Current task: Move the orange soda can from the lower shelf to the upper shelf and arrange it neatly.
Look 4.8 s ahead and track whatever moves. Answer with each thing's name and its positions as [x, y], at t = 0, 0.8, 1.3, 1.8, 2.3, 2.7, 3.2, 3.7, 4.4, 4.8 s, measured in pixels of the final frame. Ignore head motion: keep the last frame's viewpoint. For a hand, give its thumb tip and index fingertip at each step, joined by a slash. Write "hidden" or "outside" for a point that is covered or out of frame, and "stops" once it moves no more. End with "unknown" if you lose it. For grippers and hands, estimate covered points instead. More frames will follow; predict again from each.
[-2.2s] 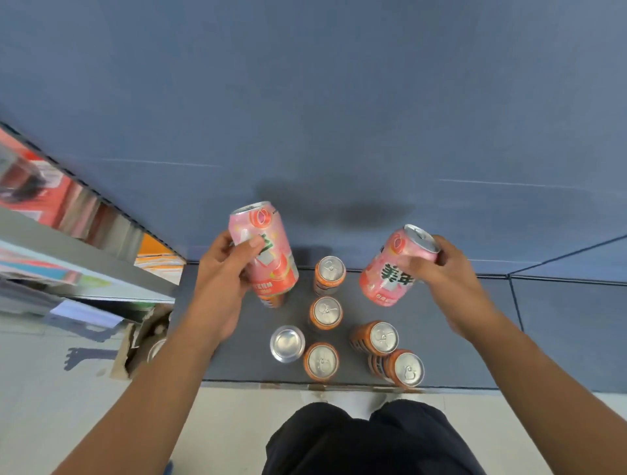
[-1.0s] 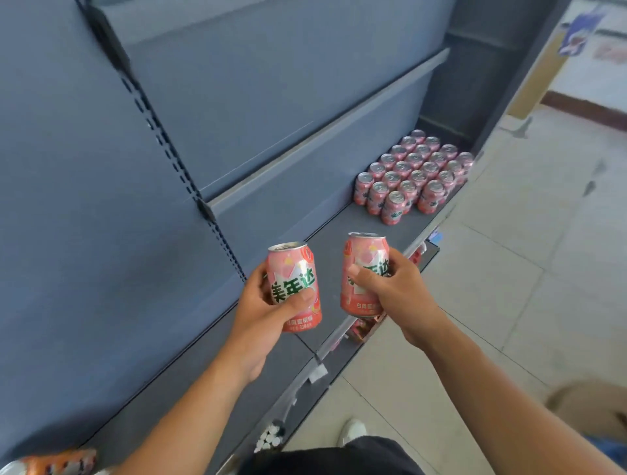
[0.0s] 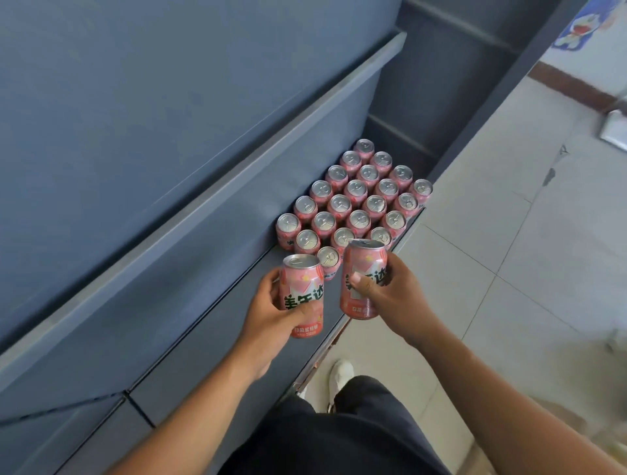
pink soda can: [303, 296] [348, 283] [348, 283] [347, 279] [347, 285] stops
pink soda can: [363, 279] [366, 257] [362, 264] [362, 260] hidden hidden hidden hidden hidden hidden
left hand: [321, 310]/[298, 273] [372, 283]/[347, 272] [363, 282]/[335, 269] [361, 284]/[331, 270] [301, 317]/[273, 310] [223, 454]/[182, 452] outside outside outside outside
right hand: [350, 276]/[359, 257] [370, 266]/[359, 240] [368, 270]/[362, 245] [359, 264]/[352, 244] [311, 281]/[291, 266] [233, 397]/[204, 374] outside outside outside outside

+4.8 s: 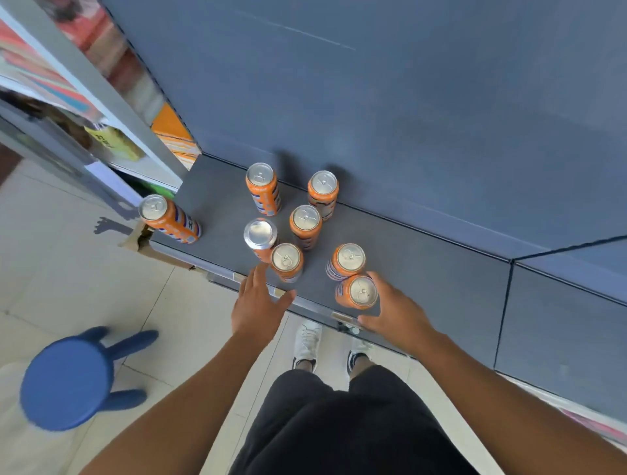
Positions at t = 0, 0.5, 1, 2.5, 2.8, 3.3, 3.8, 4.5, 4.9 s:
tall orange soda can: [287, 262] [287, 262] [291, 269] [514, 315] outside outside outside outside outside
tall orange soda can: [357, 292] [358, 293] [371, 296] [598, 367] outside outside outside outside outside
left hand: [295, 288]/[267, 263] [311, 270]/[282, 252] [311, 280]/[288, 258] [557, 333]/[555, 292] outside outside outside outside outside
right hand: [357, 317]/[367, 272] [344, 311]/[366, 275] [354, 311]/[372, 283] [598, 347]/[615, 332] outside outside outside outside outside

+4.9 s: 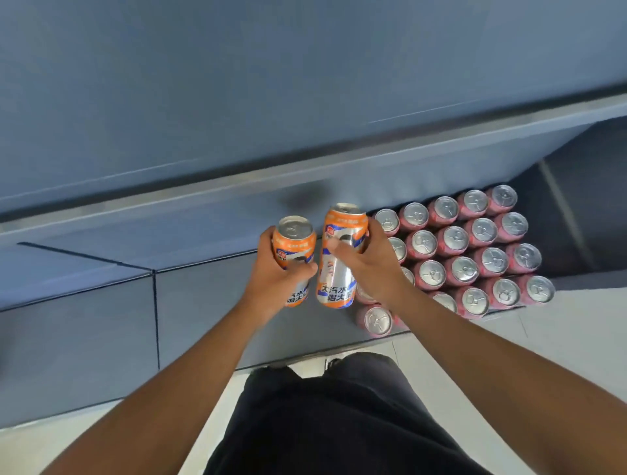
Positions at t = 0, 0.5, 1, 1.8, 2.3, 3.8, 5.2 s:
tall orange soda can: [294, 261] [295, 239] [298, 239] stops
tall orange soda can: [342, 256] [335, 230] [331, 232] [324, 237] stops
left hand: [312, 267]/[293, 234] [318, 253]/[297, 230] [316, 250]/[289, 232] [279, 277]/[266, 246] [185, 339]/[162, 307] outside outside
right hand: [329, 242]/[342, 228] [324, 242]/[337, 216] [325, 246]/[332, 222] [323, 255]/[320, 231] [215, 311]/[205, 281] outside outside

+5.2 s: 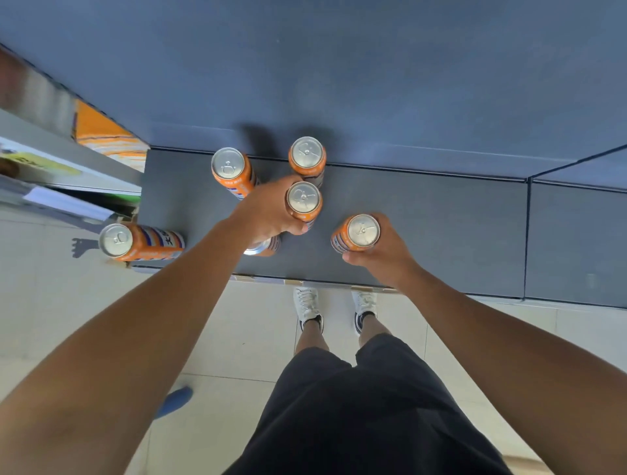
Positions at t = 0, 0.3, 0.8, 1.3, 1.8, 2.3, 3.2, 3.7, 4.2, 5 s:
tall orange soda can: [304, 204] [310, 194] [335, 217] [347, 239] [415, 246] outside outside outside outside outside
tall orange soda can: [356, 234] [380, 240] [403, 239] [412, 256] [490, 259] outside outside outside outside outside
left hand: [309, 232]/[310, 191] [323, 213]/[309, 171] [330, 154]/[355, 173] [377, 225]/[375, 196] [454, 237]/[443, 205] outside outside outside outside outside
right hand: [342, 259]/[360, 224] [368, 229]/[381, 217] [429, 201]/[386, 213] [426, 234]/[391, 237] [479, 245]/[474, 231] outside outside outside outside outside

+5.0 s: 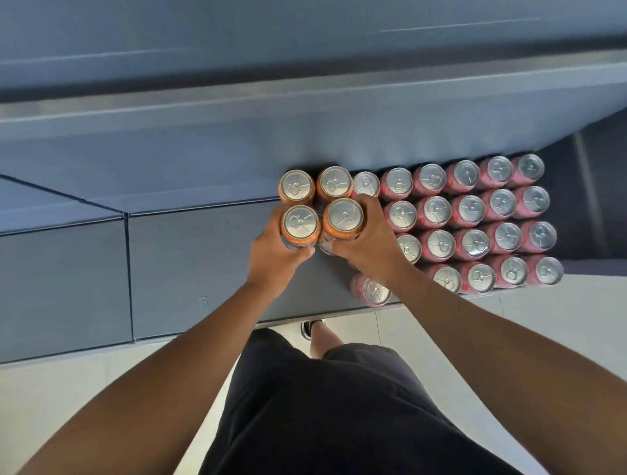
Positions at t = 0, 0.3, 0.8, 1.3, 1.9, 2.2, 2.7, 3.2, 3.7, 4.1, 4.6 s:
tall orange soda can: [342, 223] [337, 222] [336, 222] [330, 229] [323, 237] stops
left hand: [315, 246]/[298, 210] [312, 246]/[296, 214] [314, 249]/[294, 211] [248, 259]/[232, 218] outside outside outside outside outside outside outside
right hand: [326, 240]/[347, 202] [329, 240]/[341, 204] [331, 244]/[345, 204] [281, 242]/[274, 215] outside outside outside outside outside outside outside

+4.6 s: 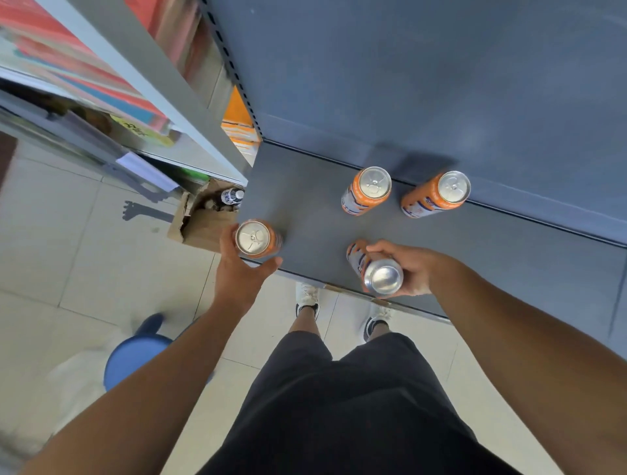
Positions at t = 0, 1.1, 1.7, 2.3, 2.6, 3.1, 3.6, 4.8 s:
tall orange soda can: [258, 240] [264, 209] [321, 202] [472, 269] outside outside outside outside
tall orange soda can: [374, 268] [376, 255] [412, 243] [575, 310] outside outside outside outside
left hand: [281, 261]/[244, 227] [278, 209]/[249, 181] [283, 167]/[334, 187] [507, 286]/[500, 255] outside outside outside outside
right hand: [362, 251]/[364, 265] [375, 256]/[354, 249] [406, 230]/[375, 217] [618, 302]/[552, 269] outside outside outside outside

